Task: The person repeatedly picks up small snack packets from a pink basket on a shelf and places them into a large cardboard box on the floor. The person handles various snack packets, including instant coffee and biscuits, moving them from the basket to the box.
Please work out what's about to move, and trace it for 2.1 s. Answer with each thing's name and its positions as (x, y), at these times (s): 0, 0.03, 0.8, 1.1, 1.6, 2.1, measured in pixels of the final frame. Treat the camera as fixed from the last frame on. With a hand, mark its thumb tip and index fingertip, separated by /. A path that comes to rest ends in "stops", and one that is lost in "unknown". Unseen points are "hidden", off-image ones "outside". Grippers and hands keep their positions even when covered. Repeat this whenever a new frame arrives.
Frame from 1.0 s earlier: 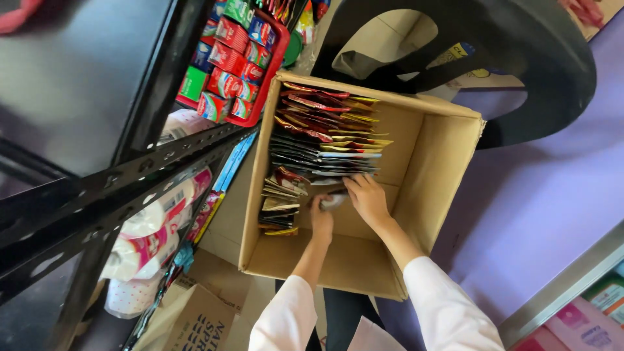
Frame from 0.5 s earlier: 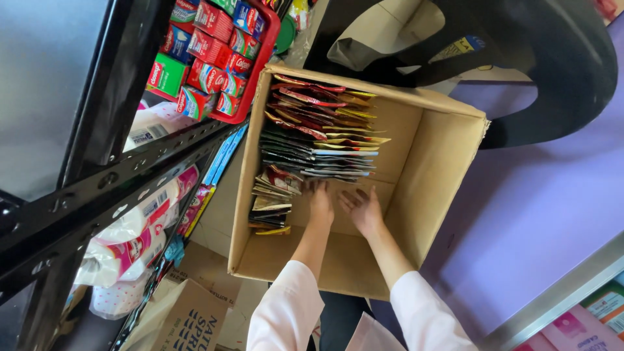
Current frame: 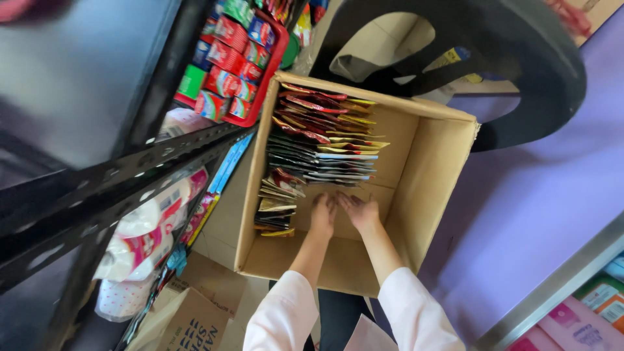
left hand: (324, 195)/(325, 192) (325, 197)/(326, 194) outside outside outside outside
right hand: (372, 192)/(349, 193) (373, 194)/(351, 194) outside outside outside unknown

